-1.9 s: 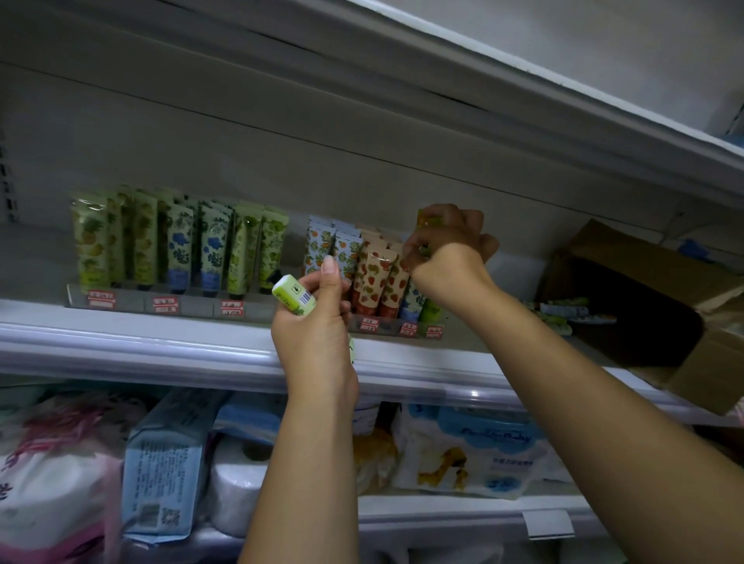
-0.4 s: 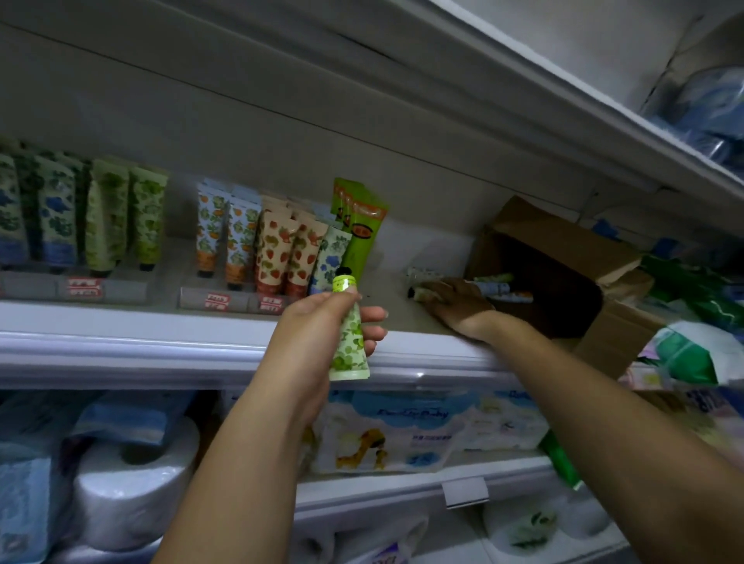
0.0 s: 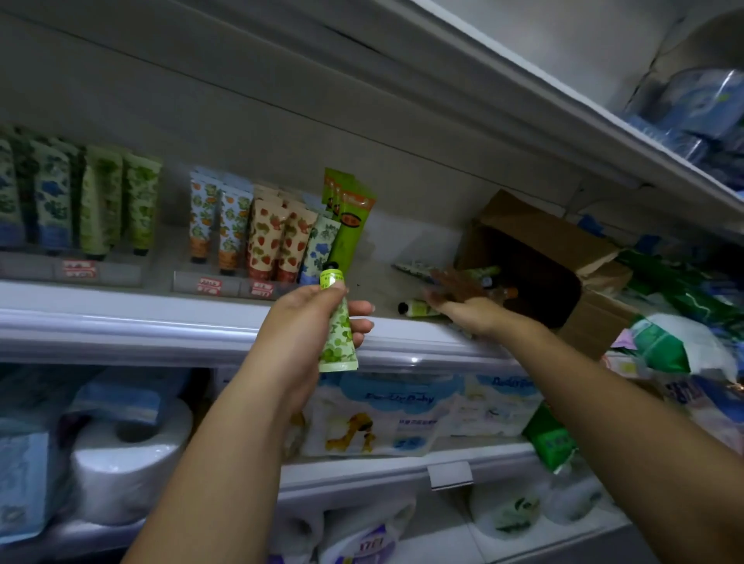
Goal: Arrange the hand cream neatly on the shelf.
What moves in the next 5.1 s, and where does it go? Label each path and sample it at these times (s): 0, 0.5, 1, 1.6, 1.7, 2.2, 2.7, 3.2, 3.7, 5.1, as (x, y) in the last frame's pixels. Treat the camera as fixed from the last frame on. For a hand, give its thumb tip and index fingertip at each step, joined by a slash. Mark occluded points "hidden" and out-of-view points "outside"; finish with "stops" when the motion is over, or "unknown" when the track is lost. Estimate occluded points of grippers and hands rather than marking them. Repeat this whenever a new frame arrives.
green leaf-print hand cream tube: (337, 321) (330, 318) (320, 308) (319, 306) (323, 307) (322, 307) (296, 295) (203, 305) (236, 319) outside
blue flower-print hand cream tube: hidden (421, 320) (421, 320) (432, 294) (434, 290) (443, 269) (382, 370) (298, 452) (283, 452) (53, 188)
yellow fruit-print hand cream tube: hidden hidden hidden hidden hidden hidden (352, 325) (256, 357) (269, 367) outside
left hand: (342, 282)/(354, 290) (334, 278)/(348, 287) (323, 267)/(335, 271) (319, 265)/(332, 269) (323, 266)/(336, 269) (322, 268)/(335, 273) (355, 264)/(335, 266) (264, 282)/(251, 280) (308, 329)/(286, 314) outside
right hand: (420, 291)/(430, 273) (415, 255)/(441, 273) (394, 278)/(402, 265) (393, 290)/(405, 271) (386, 303)/(388, 271) (412, 261)/(423, 273) (379, 254)/(311, 298) (317, 327)/(232, 362) (316, 331)/(229, 354) (84, 154)/(75, 182)

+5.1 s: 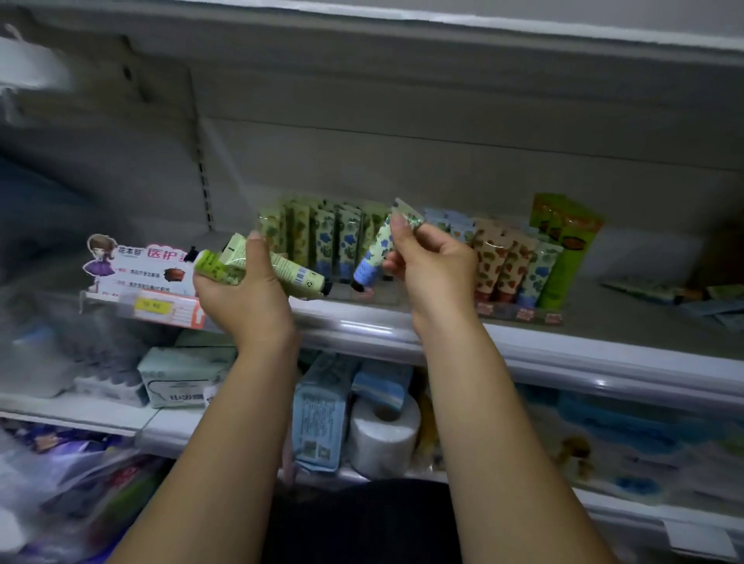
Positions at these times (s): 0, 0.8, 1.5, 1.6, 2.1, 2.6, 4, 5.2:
green leaf-print hand cream tube: (227, 272) (214, 267) (218, 266) (218, 266) (218, 264) (222, 264) (228, 273) (210, 277)
blue flower-print hand cream tube: (382, 247) (320, 244) (319, 242) (317, 241) (318, 241) (310, 238) stops
yellow fruit-print hand cream tube: (279, 269) (266, 273) (266, 274) (267, 273) (268, 272) (268, 274) (308, 255) (292, 231)
green leaf-print hand cream tube: hidden hidden hidden hidden hidden hidden (262, 284) (245, 280)
left hand: (258, 234)/(229, 242) (253, 241)/(230, 252) (259, 239)/(237, 249) (259, 238)/(236, 249) (258, 240)/(238, 250) (261, 239)/(245, 249) (269, 241)/(264, 255) (237, 237)/(233, 253)
right hand: (393, 221)/(386, 240) (318, 231)/(334, 256) (314, 253)/(326, 267) (312, 254)/(323, 264) (315, 265)/(324, 262) (277, 303)/(288, 278) (305, 259)/(324, 222) (311, 202)/(313, 212)

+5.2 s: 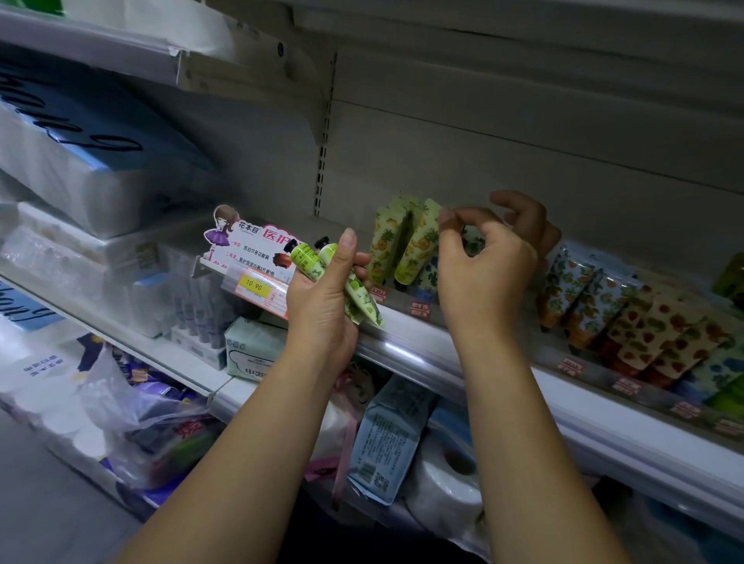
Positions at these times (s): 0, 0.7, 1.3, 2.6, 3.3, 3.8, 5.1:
green leaf-print hand cream tube: (319, 273) (320, 273) (326, 272) (368, 285) (424, 263) (424, 277) (426, 280)
green leaf-print hand cream tube: (352, 285) (355, 285) (360, 281) (456, 283) (610, 271) (561, 272) (521, 282)
left hand: (356, 237)/(346, 252) (360, 237)/(349, 252) (354, 235)/(358, 250) (410, 251)/(411, 260) (455, 246)/(450, 249) (441, 256)/(445, 269) (445, 261)/(444, 272)
right hand: (445, 213)/(443, 224) (420, 230)/(421, 238) (444, 227)/(440, 227) (447, 285)/(476, 267) (565, 274)/(588, 272) (545, 276)/(562, 274) (513, 295)/(516, 293)

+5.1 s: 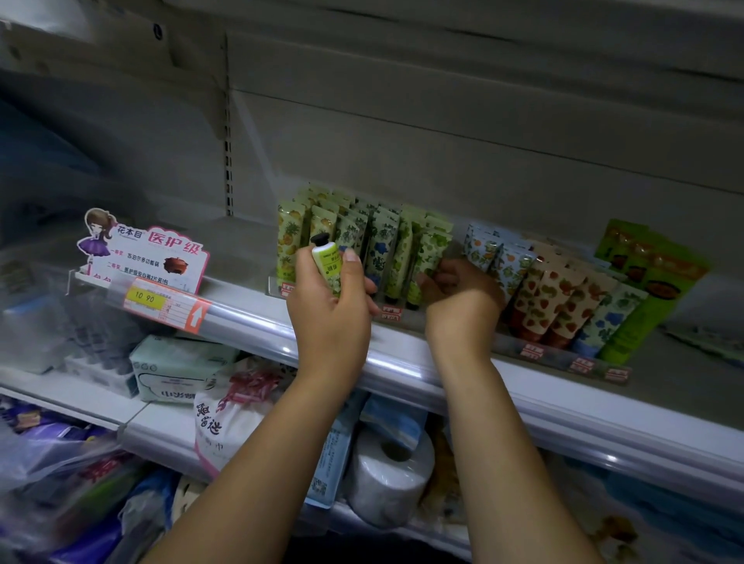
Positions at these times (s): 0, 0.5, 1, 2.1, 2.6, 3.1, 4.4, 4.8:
green leaf-print hand cream tube: (330, 270) (332, 270) (329, 268) (328, 269) (328, 267) (340, 285) (453, 255) (411, 267)
left hand: (347, 248)/(348, 260) (348, 249)/(349, 261) (347, 246)/(349, 259) (342, 246)/(344, 259) (343, 244)/(346, 256) (307, 237)/(339, 256) (323, 240)/(347, 280) (336, 242)/(351, 290)
right hand: (427, 277)/(429, 275) (418, 271)/(431, 275) (418, 269)/(433, 277) (420, 237)/(415, 242) (430, 238)/(428, 230) (413, 259)/(406, 269) (450, 253)/(473, 256) (402, 267)/(419, 267)

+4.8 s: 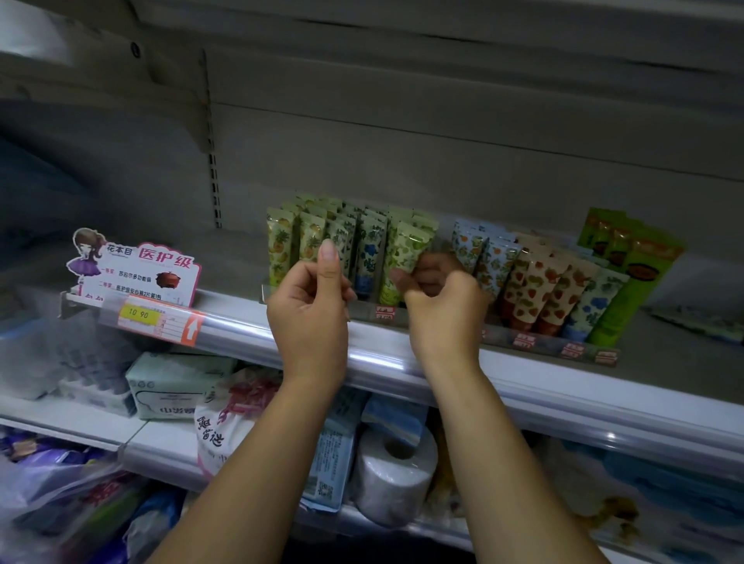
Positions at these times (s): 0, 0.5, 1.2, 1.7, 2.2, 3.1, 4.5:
blue flower-print hand cream tube: hidden hidden hidden hidden outside (740, 352) outside
left hand: (327, 246)/(345, 293) (332, 248)/(347, 292) (378, 262)/(375, 285) (585, 277)/(585, 325) (722, 359)/(713, 389) (699, 343)/(680, 384) (688, 337)/(668, 376)
right hand: (393, 267)/(409, 266) (384, 271)/(405, 271) (436, 274)/(442, 280) (727, 349)/(720, 348) outside (717, 311)/(722, 312) (742, 354)/(735, 355)

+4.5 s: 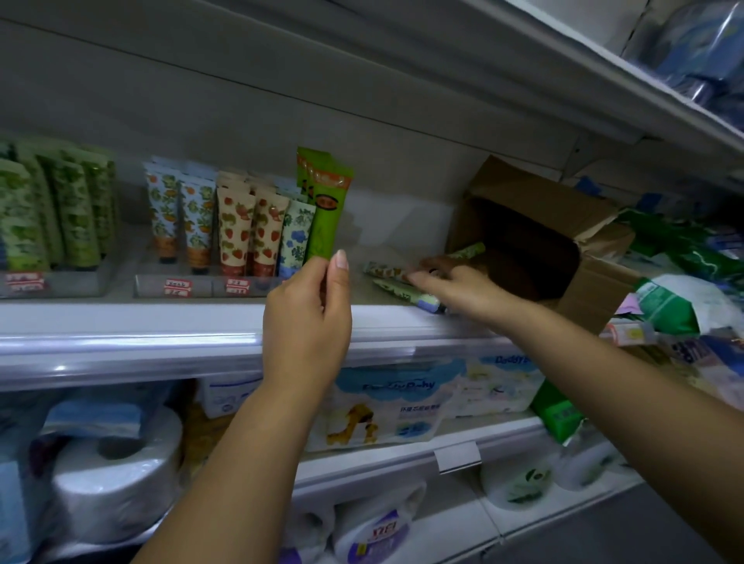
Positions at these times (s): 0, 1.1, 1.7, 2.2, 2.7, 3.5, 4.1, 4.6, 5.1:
blue flower-print hand cream tube: (409, 295) (475, 265) (380, 368) (247, 345) (228, 360) (14, 336) outside outside outside
orange-print pale blue hand cream tube: hidden (458, 285) (370, 375) (381, 386) (365, 341) (247, 294) (158, 232) (145, 197) (152, 208)
left hand: (339, 252)/(343, 292) (333, 269)/(345, 304) (346, 286)/(343, 279) (257, 272)/(268, 268) (305, 305)/(290, 292) (175, 281)/(153, 284) outside outside outside
right hand: (405, 265)/(417, 269) (446, 259)/(458, 262) (375, 320)/(345, 333) (363, 369)/(363, 343) (359, 335)/(350, 326) (261, 272)/(259, 284) (190, 194)/(204, 194) (148, 150)/(164, 140) (146, 168)/(158, 152)

